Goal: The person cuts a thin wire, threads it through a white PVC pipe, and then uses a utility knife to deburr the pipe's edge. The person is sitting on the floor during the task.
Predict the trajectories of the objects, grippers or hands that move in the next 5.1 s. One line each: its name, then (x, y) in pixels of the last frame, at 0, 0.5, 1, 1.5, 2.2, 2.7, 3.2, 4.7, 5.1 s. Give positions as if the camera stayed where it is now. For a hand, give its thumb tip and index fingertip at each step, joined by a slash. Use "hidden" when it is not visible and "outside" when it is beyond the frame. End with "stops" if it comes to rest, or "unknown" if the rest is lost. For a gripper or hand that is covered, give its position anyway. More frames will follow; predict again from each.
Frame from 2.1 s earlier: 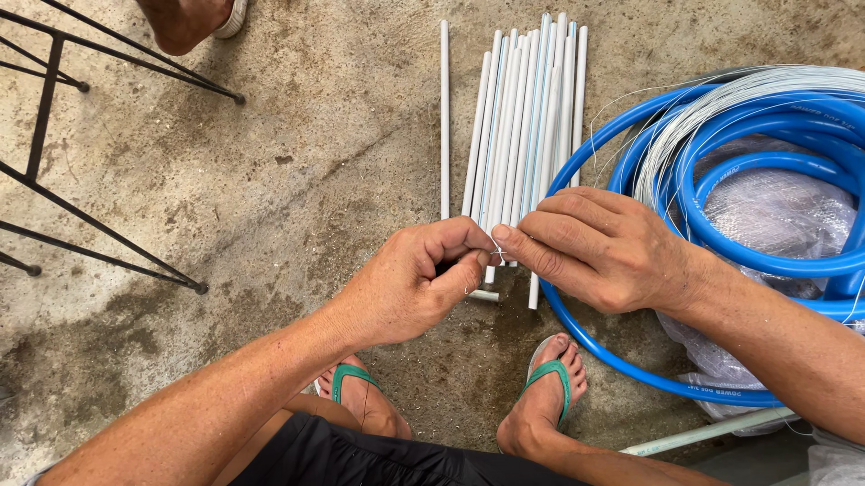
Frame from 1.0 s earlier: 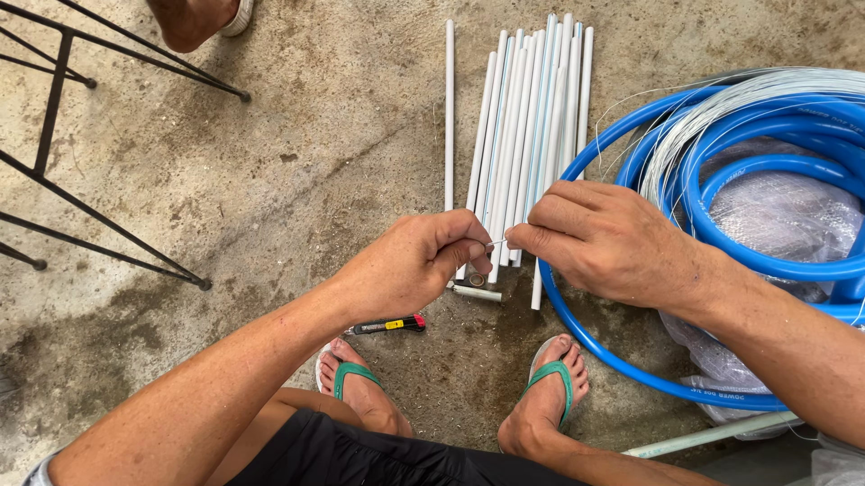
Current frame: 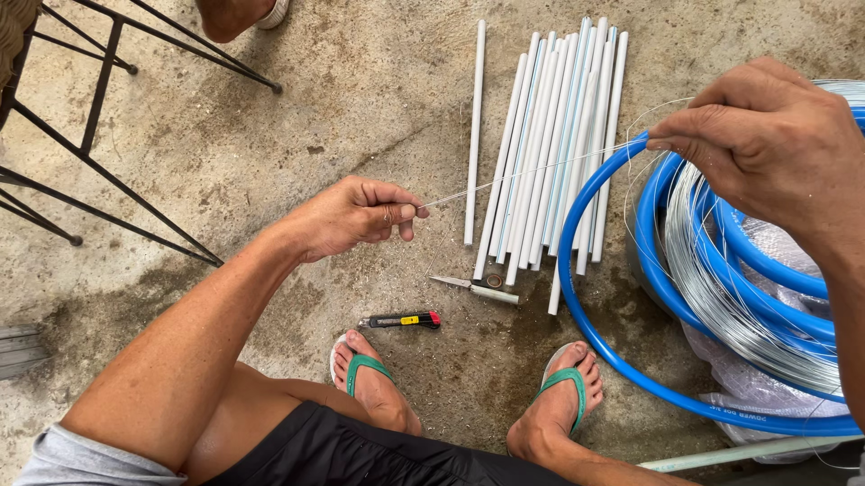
thin wire strand: (532, 171) (504, 208) (452, 167) (396, 114) (359, 127) (368, 143) (378, 148) (383, 142) (362, 133)
thin wire strand: (457, 116) (457, 116) (457, 116) hidden hidden hidden (444, 175) (404, 204) (379, 198)
left hand: (409, 215)/(424, 217) (451, 233)/(453, 173) (443, 182)/(452, 190) (394, 132)/(412, 128) (356, 147)/(378, 154) (367, 160)/(383, 172) (380, 166)/(394, 168) (377, 147)/(396, 139) (357, 128)/(380, 124)
right hand: (654, 146)/(662, 129) (564, 201)/(548, 194) (513, 172)/(519, 112) (471, 192)/(468, 182) (463, 178)/(459, 176) (453, 174)/(464, 177) (447, 192)/(459, 194) (393, 164)/(402, 171) (377, 179)/(393, 172)

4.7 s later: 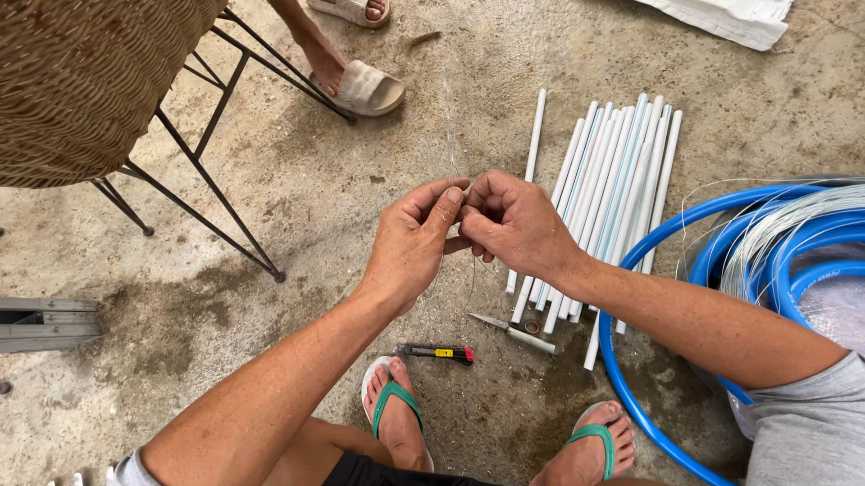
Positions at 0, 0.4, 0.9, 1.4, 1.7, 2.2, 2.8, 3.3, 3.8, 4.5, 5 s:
thin wire strand: (459, 189) (444, 180) (374, 135) (358, 122) (396, 136) (445, 253) (446, 259) (448, 259) (453, 261) (457, 264) (460, 269)
thin wire strand: (472, 250) (450, 240) (421, 260) (420, 244) (443, 260) (457, 279) (456, 292) (457, 295) (462, 295) stops
left hand: (454, 194)/(471, 187) (442, 177)/(461, 175) (387, 145)/(406, 148) (369, 132)/(391, 132) (404, 152)/(430, 154) (419, 157)/(438, 172) (423, 161)/(445, 173) (431, 159)/(456, 170) (432, 156)/(458, 166) (443, 166)/(467, 175) (449, 173)/(472, 184)
right hand: (465, 211)/(472, 218) (450, 223)/(462, 216) (461, 242)/(435, 275) (475, 270)/(442, 295) (473, 275)/(462, 310) (468, 317)/(455, 300) (497, 387)/(459, 345) (505, 407)/(458, 342) (492, 382)/(461, 331) (486, 372)/(465, 335) (486, 367)/(467, 335)

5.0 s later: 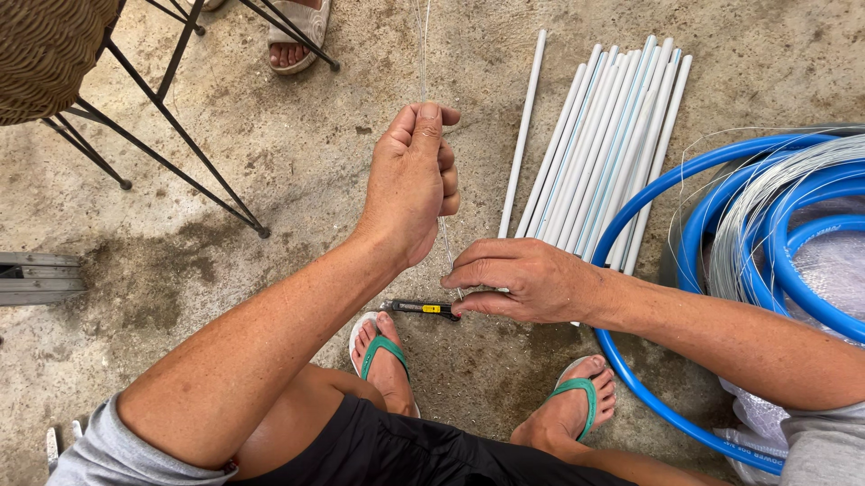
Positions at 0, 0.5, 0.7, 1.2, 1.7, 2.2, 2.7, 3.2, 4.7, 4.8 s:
thin wire strand: (441, 216) (442, 220) (434, 117) (526, 120) (563, 103) (581, 105) (583, 104) (557, 139) (546, 167) (545, 168)
thin wire strand: (447, 246) (448, 245) (448, 242) (532, 121) (564, 119) (590, 102) (594, 97) (570, 129) (556, 163) (555, 164)
left hand: (431, 110)/(457, 124) (434, 110)/(459, 125) (440, 115)/(463, 130) (503, 162)/(507, 178) (501, 177)/(503, 194) (501, 178)/(504, 196) (490, 182)/(491, 199) (538, 189)/(541, 162) (523, 175)/(533, 175) (523, 178)/(532, 175)
right hand: (465, 319)/(447, 285) (464, 319)/(446, 285) (468, 329)/(450, 285) (584, 91)/(563, 69) (635, 85)/(614, 46) (722, 28)/(697, 10) (748, 16)/(715, 12) (569, 138)/(553, 132) (574, 180)/(588, 160) (571, 184)/(584, 164)

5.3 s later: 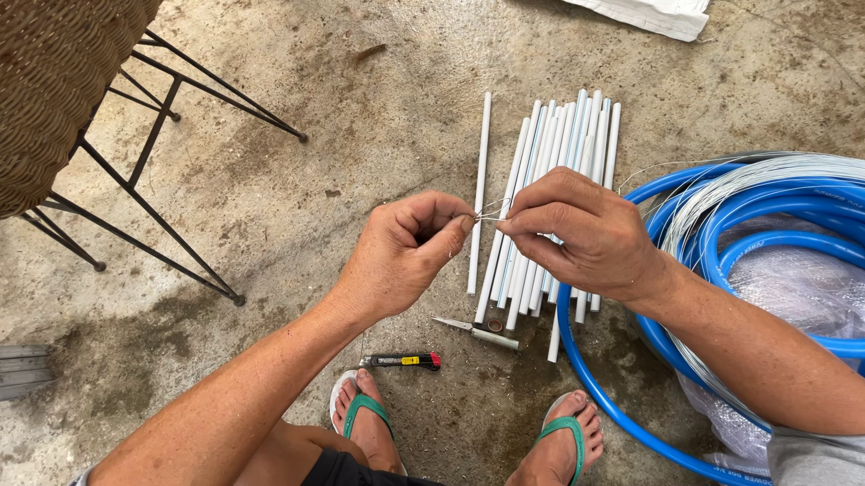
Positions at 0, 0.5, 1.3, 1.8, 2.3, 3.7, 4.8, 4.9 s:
thin wire strand: (484, 216) (482, 231) (498, 260) (496, 237) (487, 228) (493, 263) (467, 215) (468, 219)
thin wire strand: (495, 205) (490, 229) (510, 259) (516, 236) (507, 223) (508, 268) (477, 203) (479, 205)
left hand: (467, 227)/(476, 222) (471, 239)/(476, 236) (487, 272)/(492, 259) (480, 253)/(487, 245) (473, 242)/(476, 231) (469, 277)/(480, 271) (460, 222)/(461, 230) (464, 226)/(466, 233)
right hand: (504, 235)/(510, 227) (501, 254)/(503, 243) (512, 251)/(503, 234) (504, 236)/(490, 216) (496, 240)/(485, 237) (505, 256)/(499, 246) (484, 239)/(482, 224) (477, 246)/(479, 228)

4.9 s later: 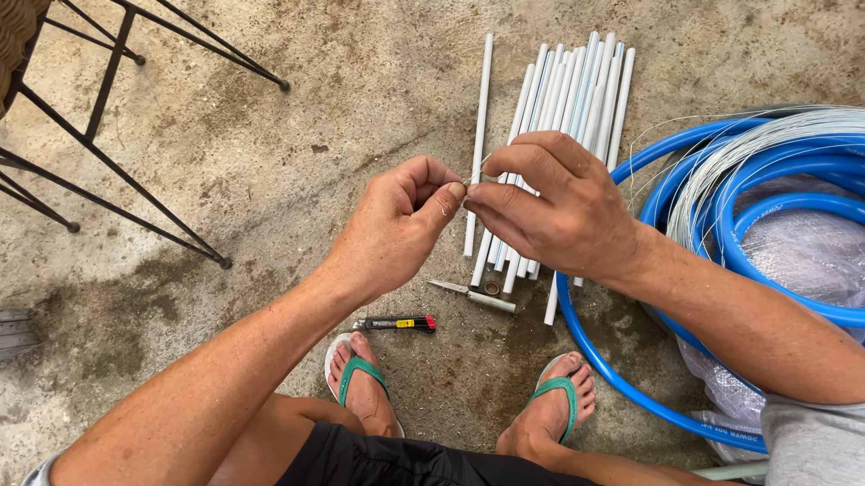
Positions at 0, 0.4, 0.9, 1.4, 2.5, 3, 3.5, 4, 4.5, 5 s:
thin wire strand: (468, 181) (464, 188) (459, 192) (394, 252) (277, 279) (273, 247) (269, 254) stops
thin wire strand: (480, 165) (485, 168) (474, 166) (452, 232) (481, 141) (369, 213) (280, 270) stops
white PVC pipe: (478, 144) (478, 144) (478, 144) (478, 144) (478, 144) (478, 144) (510, 163) (449, 164) (418, 156) (368, 144)
left hand: (462, 188)/(464, 196) (471, 186)/(473, 195) (463, 186)/(466, 193) (451, 239)/(455, 245) (317, 224)/(317, 224) (333, 210)/(334, 207) (365, 233)/(359, 217) (461, 266)/(476, 252) (428, 252)/(442, 217) (404, 226)/(427, 215)
right hand: (476, 210)/(479, 191) (478, 197)/(492, 187) (476, 199)/(481, 186) (467, 248)/(469, 234) (696, 81)/(691, 86) (517, 135)/(528, 138) (501, 233)/(525, 245) (456, 219)/(463, 232) (463, 203)/(480, 189) (419, 231)/(410, 200)

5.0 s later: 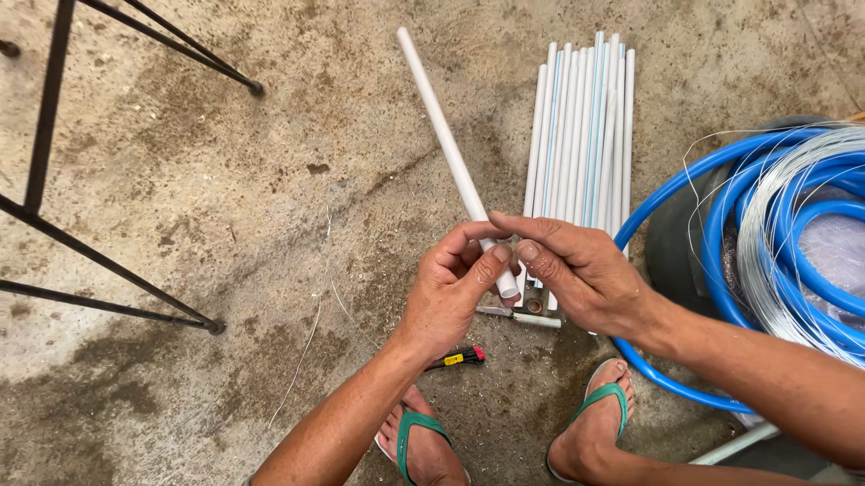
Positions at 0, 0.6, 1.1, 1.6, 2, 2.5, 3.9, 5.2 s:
white PVC pipe: (457, 165) (492, 238) (505, 253) (476, 275) (446, 293) (431, 293) (486, 284) (503, 284)
black, yellow and red utility knife: (450, 359) (450, 359) (450, 359) (450, 359) (450, 359) (438, 314) (756, 237) (792, 233)
left hand: (504, 253)/(515, 236) (507, 243)/(510, 201) (630, 233)/(684, 151) (622, 210)/(600, 172) (573, 242)/(553, 224) (563, 240)/(534, 234) (550, 196)/(536, 182) (568, 225)/(560, 187)
right hand: (527, 257)/(501, 222) (535, 177)/(509, 150) (429, 255)/(431, 234) (386, 326)/(378, 319) (394, 345)/(386, 330) (388, 305)/(381, 299) (591, 226)/(576, 198) (581, 230)/(585, 198)

